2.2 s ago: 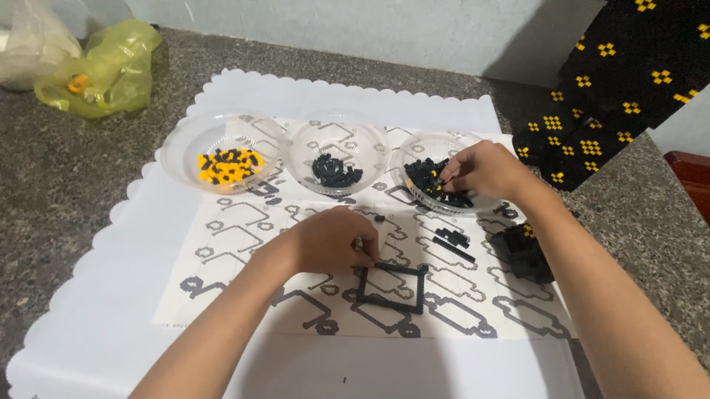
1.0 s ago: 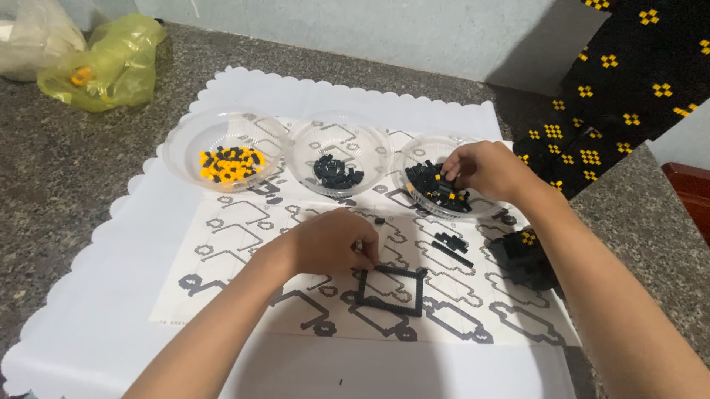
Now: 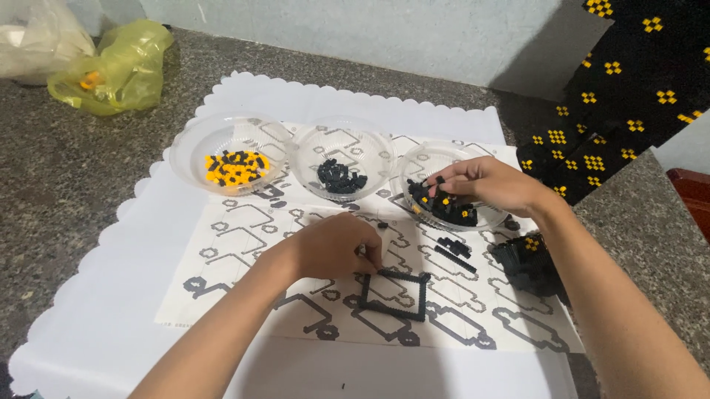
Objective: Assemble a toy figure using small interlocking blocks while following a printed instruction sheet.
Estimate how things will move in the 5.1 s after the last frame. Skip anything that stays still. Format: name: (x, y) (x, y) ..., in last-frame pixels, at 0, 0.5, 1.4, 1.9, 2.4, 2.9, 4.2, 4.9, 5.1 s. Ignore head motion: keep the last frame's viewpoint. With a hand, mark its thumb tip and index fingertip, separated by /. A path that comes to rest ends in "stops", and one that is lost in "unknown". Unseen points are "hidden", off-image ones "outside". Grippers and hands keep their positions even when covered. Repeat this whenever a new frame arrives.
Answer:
left hand: (375, 269)/(381, 264) (376, 269)/(382, 266) (376, 268)/(382, 266) (374, 262)/(378, 260) (414, 241)/(412, 231) (402, 251)/(401, 238) (368, 263)/(379, 257) stops
right hand: (442, 181)/(429, 178) (444, 185)/(432, 182) (442, 192)/(434, 179) (464, 169)/(455, 148) (407, 245)/(413, 205) (401, 263)/(404, 210) (396, 274)/(389, 256) stops

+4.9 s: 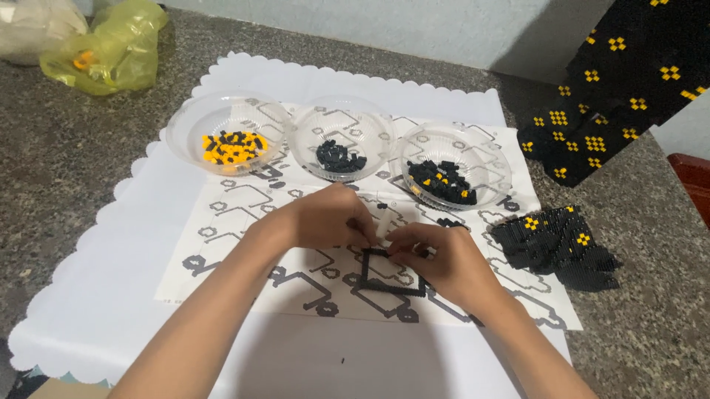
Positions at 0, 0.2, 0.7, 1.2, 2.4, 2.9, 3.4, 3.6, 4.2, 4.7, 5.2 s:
left hand: (370, 245)/(378, 243) (369, 246)/(377, 244) (368, 247)/(372, 245) (366, 249)/(375, 245) (383, 227)/(389, 218) (375, 252)/(383, 246) (383, 254)/(388, 248) (383, 254)/(385, 246) (380, 256)/(385, 249) (381, 253)/(385, 249) (384, 248)/(389, 245)
right hand: (398, 261)/(388, 244) (399, 261)/(388, 244) (400, 262)/(389, 246) (399, 261)/(389, 246) (406, 257)/(402, 245) stops

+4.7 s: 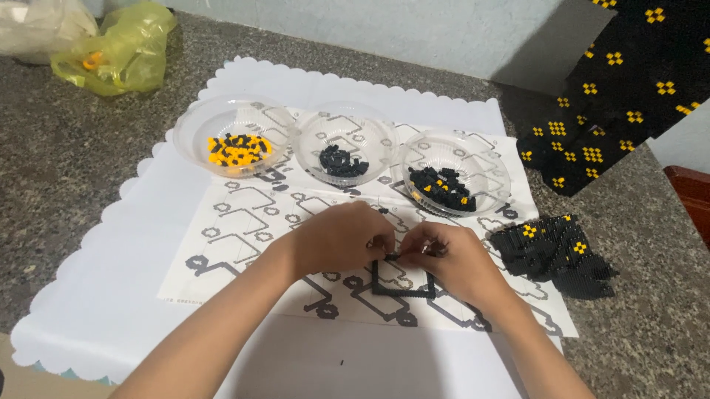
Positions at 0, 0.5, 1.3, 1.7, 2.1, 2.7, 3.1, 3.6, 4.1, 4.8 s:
black rectangular block frame: (403, 276) (404, 275) (405, 274) (405, 273) (410, 271) stops
small white plastic hammer tool: hidden hidden hidden hidden hidden hidden (405, 259) (388, 273) (391, 273) (394, 272)
left hand: (384, 255)/(387, 251) (387, 250)/(391, 247) (381, 247)/(391, 245) (379, 254)/(391, 251) (370, 234)/(374, 226) (377, 231)/(372, 230) (389, 256)/(399, 248) (377, 270)/(388, 258) (383, 232)/(386, 228) (382, 272)/(389, 263)
right hand: (403, 261)/(401, 252) (403, 260)/(401, 251) (403, 258)/(402, 250) (404, 259)/(402, 249) (412, 254)/(409, 246) stops

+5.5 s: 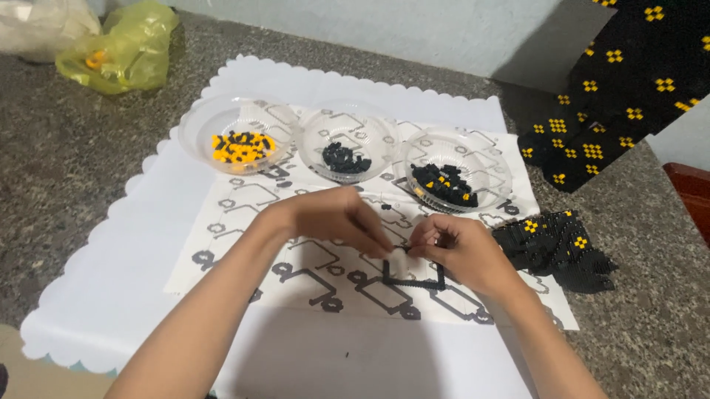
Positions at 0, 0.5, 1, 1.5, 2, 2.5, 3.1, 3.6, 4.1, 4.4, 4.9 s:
black rectangular block frame: (415, 267) (411, 266) (413, 265) (419, 254) (439, 224) (445, 207) (441, 205) (436, 205) (433, 208) (434, 209) (411, 258)
small white plastic hammer tool: (396, 260) hidden hidden hidden (379, 225) (378, 221) (378, 222) (377, 222) (375, 223) (376, 222) hidden
left hand: (383, 260)/(395, 247) (378, 219)/(383, 212) (385, 222)/(392, 213) (394, 237)/(408, 225) (403, 211)/(413, 194) (399, 199)/(404, 178) (392, 192)/(399, 178) (391, 191)/(399, 181) (392, 195)/(401, 181) (392, 196)/(399, 183) (385, 233)/(391, 225)
right hand: (415, 252)/(411, 242) (414, 250)/(410, 241) (417, 246)/(411, 237) (424, 236)/(422, 222) (432, 240)/(413, 190) (522, 204)/(430, 190) (509, 207)/(431, 190) (494, 210)/(427, 188) (489, 211)/(423, 191) (491, 210)/(423, 195) (431, 307)/(414, 256)

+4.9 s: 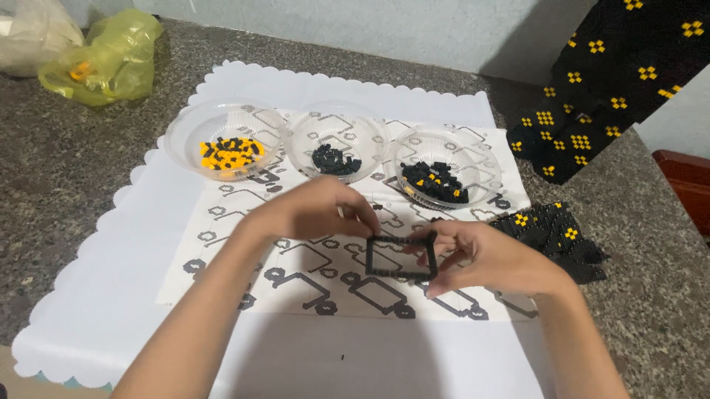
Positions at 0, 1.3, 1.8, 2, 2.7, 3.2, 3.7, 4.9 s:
black rectangular block frame: (402, 257) (394, 266) stops
left hand: (375, 233)/(381, 225) (378, 246)/(378, 244) (377, 236)/(383, 231) (381, 206)/(389, 203) (389, 224)/(407, 206) (385, 231)/(388, 221) (358, 242)/(359, 236) (366, 247)/(363, 244)
right hand: (423, 304)/(406, 255) (432, 172)/(426, 169) (447, 169)/(434, 163) (445, 180)/(430, 170) (403, 222)/(422, 176) (392, 231)/(394, 193) (382, 255)/(374, 238) (383, 256)/(375, 233)

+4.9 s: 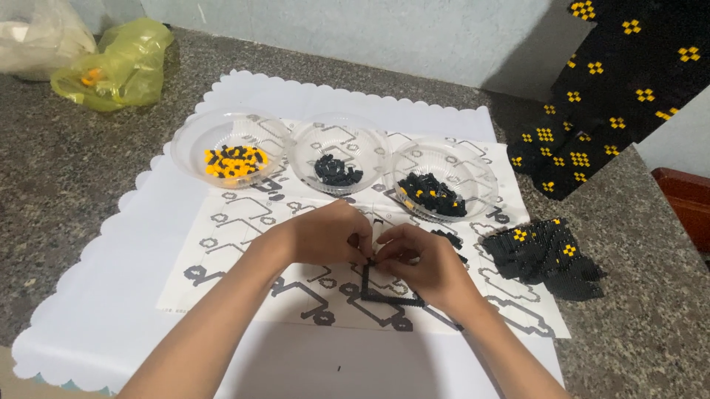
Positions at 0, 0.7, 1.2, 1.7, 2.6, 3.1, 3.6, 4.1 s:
black rectangular block frame: (392, 284) (394, 282) (402, 281) (403, 287) (420, 231) (402, 230) (385, 243) (382, 243)
small white plastic hammer tool: hidden hidden hidden (378, 252) (381, 221) (384, 232) (361, 258) (363, 254)
left hand: (368, 261)/(365, 258) (365, 245)/(369, 241) (372, 222)/(373, 224) (372, 254)/(379, 246) (379, 236)/(382, 231) (383, 253)/(378, 243) (351, 255)/(355, 254) (345, 256)/(355, 255)
right hand: (385, 270)/(377, 247) (386, 267)/(382, 243) (389, 268)/(387, 249) (384, 264)/(388, 246) (431, 215)/(428, 200) (384, 258)/(407, 194) (385, 271)/(387, 198) (383, 274)/(385, 199)

